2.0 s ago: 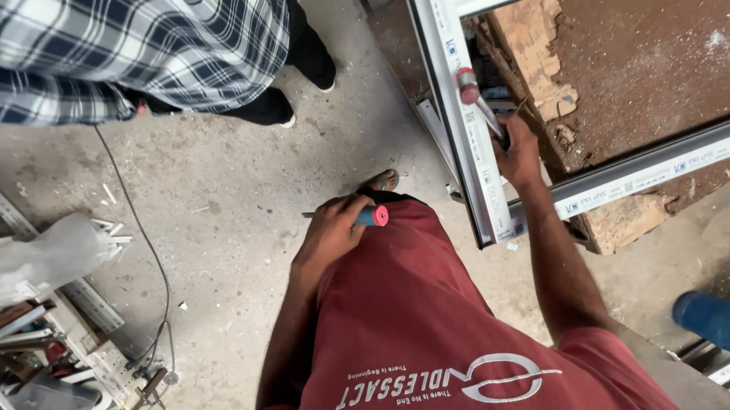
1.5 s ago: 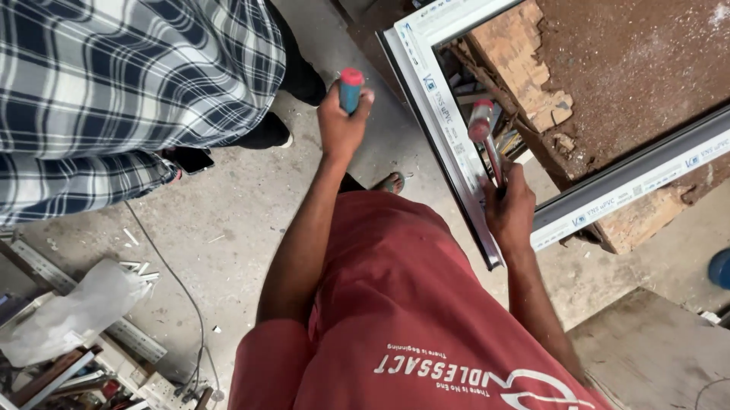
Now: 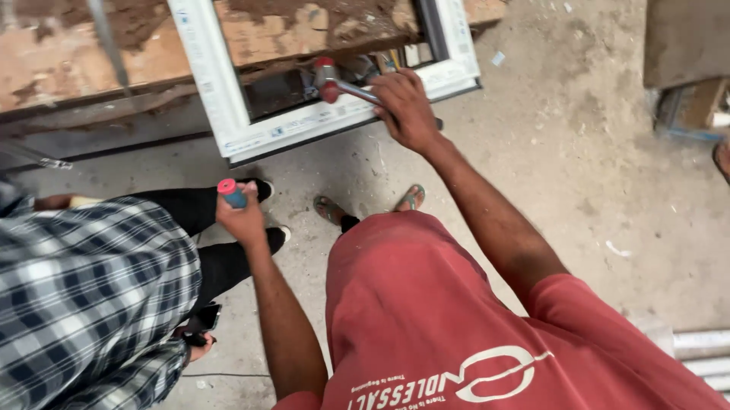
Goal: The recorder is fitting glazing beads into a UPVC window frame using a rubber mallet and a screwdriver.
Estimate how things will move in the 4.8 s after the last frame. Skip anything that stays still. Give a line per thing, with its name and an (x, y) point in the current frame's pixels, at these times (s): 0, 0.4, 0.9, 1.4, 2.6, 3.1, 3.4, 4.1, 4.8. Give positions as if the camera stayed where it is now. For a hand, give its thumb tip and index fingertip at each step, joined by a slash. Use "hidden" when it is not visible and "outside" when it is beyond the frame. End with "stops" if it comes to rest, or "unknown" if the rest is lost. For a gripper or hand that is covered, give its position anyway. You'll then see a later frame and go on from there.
red-tipped mallet with black grip: (365, 95) (353, 108) (352, 110) (348, 80) outside stops
screwdriver with red and teal handle: (234, 196) (270, 224) (307, 252) (330, 170) outside stops
flat metal file: (107, 40) (107, 40) (107, 40) hidden outside outside outside (492, 177) (568, 129)
left hand: (251, 184)/(243, 190) (318, 235)/(318, 230) (326, 244)/(314, 246) (345, 172)/(354, 161) (115, 46)/(84, 33) (129, 20)/(132, 19) (310, 10)/(318, 0) (370, 120)/(372, 85) (448, 8)/outside
right hand: (374, 106)/(371, 89) (389, 106)/(358, 94) (386, 103)/(350, 94) (367, 113)/(355, 79) (271, 3)/outside (284, 29)/outside (354, 39)/(353, 18) (476, 191)/(479, 168) (487, 173)/(499, 143)

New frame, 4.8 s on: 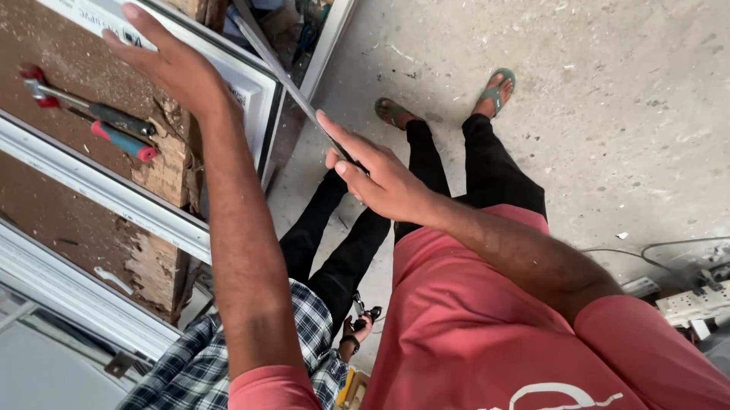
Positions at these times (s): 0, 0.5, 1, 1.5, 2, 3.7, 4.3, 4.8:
flat metal file: (299, 99) (254, 84) (235, 78) (269, 104) (238, 81) (336, 129) (293, 117) (288, 119)
left hand: (147, 31)/(108, 28) (164, 21)/(111, 35) (182, 21)/(114, 38) (170, 24)/(116, 35) (170, 26)/(113, 38) (158, 99)/(120, 141) (210, 116)/(162, 137) unknown
right hand: (340, 166)/(324, 116) (301, 141)/(281, 103) (293, 139)/(266, 95) (311, 150)/(282, 109) (299, 136)/(267, 97) (339, 88)/(352, 96) (308, 75)/(328, 86) (334, 98)/(304, 51)

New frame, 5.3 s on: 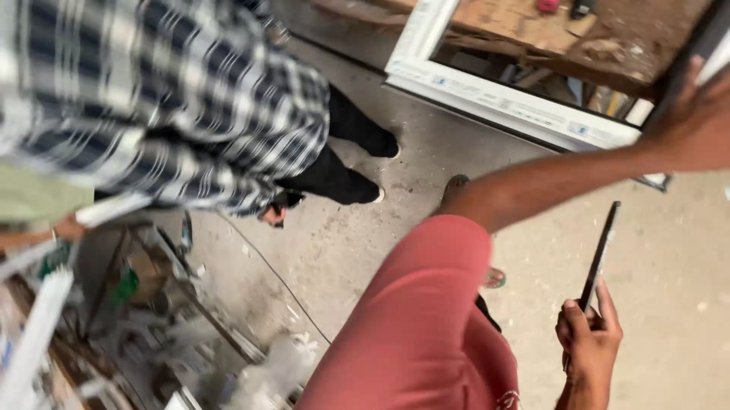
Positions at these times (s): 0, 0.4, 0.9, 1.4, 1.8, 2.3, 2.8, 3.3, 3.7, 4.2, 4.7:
flat metal file: (593, 273) (582, 352) (614, 239) (606, 170) (608, 168) (626, 162) (613, 152) (604, 159) (616, 153) (630, 166) (618, 170)
white uPVC window frame: (519, 108) (509, 119) (537, 114) (550, 132) (569, 140) stops
left hand: outside (637, 178)/(666, 165) (676, 130)/(662, 133) (656, 114)/(691, 70) (653, 100)/(690, 65) (658, 90)/(701, 57) (631, 81)/(670, 52) (671, 85)/(706, 39) (647, 81)/(680, 52) (666, 82)/(697, 48) (670, 87)/(701, 43)
right hand: (572, 304)/(599, 279) (561, 350)/(573, 336) (567, 266)/(602, 254) (578, 175)/(603, 173) (564, 176)/(592, 175) (574, 160)/(608, 165) (564, 150)/(597, 159) (558, 157)/(596, 163) (582, 151)/(614, 159) (587, 174)/(620, 174) (577, 182)/(609, 177)

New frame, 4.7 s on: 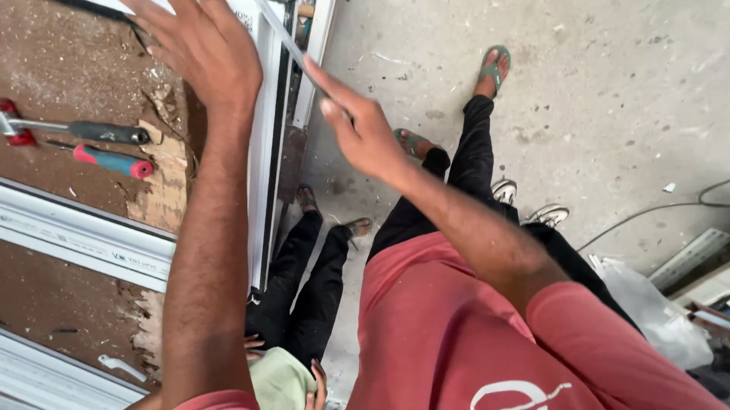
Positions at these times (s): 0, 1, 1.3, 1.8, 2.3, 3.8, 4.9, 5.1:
flat metal file: (299, 57) (301, 53) (295, 54) (283, 41) (292, 53) (317, 136) (263, 26) (283, 77)
left hand: outside outside outside (233, 22)/outside (198, 3)/outside outside outside outside
right hand: (324, 104)/(311, 64) (321, 92)/(302, 51) (318, 97)/(300, 53) (288, 60)/(274, 18) (311, 96)/(297, 55) (343, 187)/(335, 146) (272, 89)/(271, 39) (296, 136)/(297, 90)

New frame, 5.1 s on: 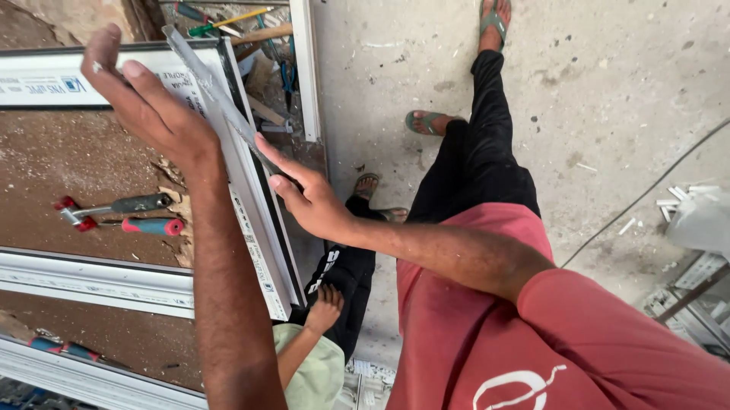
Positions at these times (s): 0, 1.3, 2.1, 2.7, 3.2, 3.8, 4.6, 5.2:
flat metal file: (237, 121) (237, 112) (238, 86) (188, 66) (205, 62) (217, 72) (242, 96) (247, 114)
left hand: (123, 68)/(106, 28) (166, 77)/(113, 30) (115, 82)/(56, 59) (130, 74)/(62, 34) (144, 75)/(72, 41) (128, 72)/(60, 41) (139, 94)/(115, 77) (157, 80)/(102, 53)
right hand: (268, 169)/(255, 127) (264, 171)/(257, 130) (286, 138)/(267, 77) (290, 115)/(224, 56) (305, 101)/(227, 40) (316, 121)/(270, 71) (283, 143)/(263, 103) (276, 165)/(263, 122)

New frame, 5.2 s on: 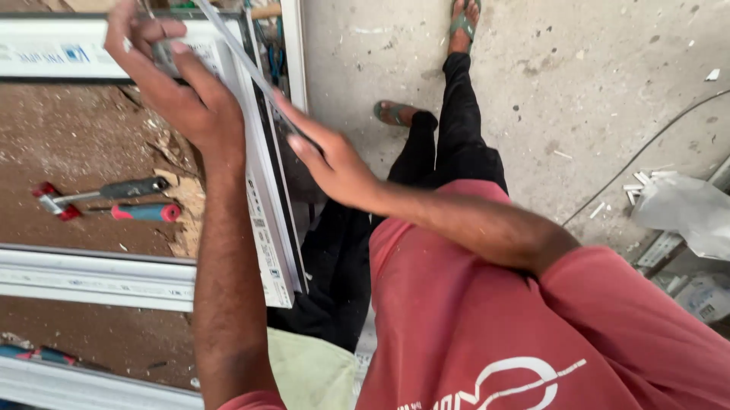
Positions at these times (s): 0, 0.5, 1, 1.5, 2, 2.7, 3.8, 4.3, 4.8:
flat metal file: (265, 87) (310, 110) (297, 133) (273, 92) (248, 60) (238, 60) (432, 147) (396, 67) (286, 20)
left hand: (172, 45)/(119, 8) (208, 52)/(204, 50) (151, 44)/(113, 12) (167, 40)/(162, 26) (148, 29)/outside (150, 47)/outside (219, 41)/(219, 13) (224, 35)/(207, 13) (141, 2)/(84, 3)
right hand: (292, 141)/(280, 95) (340, 166)/(330, 123) (329, 178)/(314, 140) (301, 145)/(292, 141) (280, 116)/(278, 108) (266, 107)/(264, 85) (441, 190)/(435, 153) (424, 114)/(414, 75) (321, 78)/(304, 23)

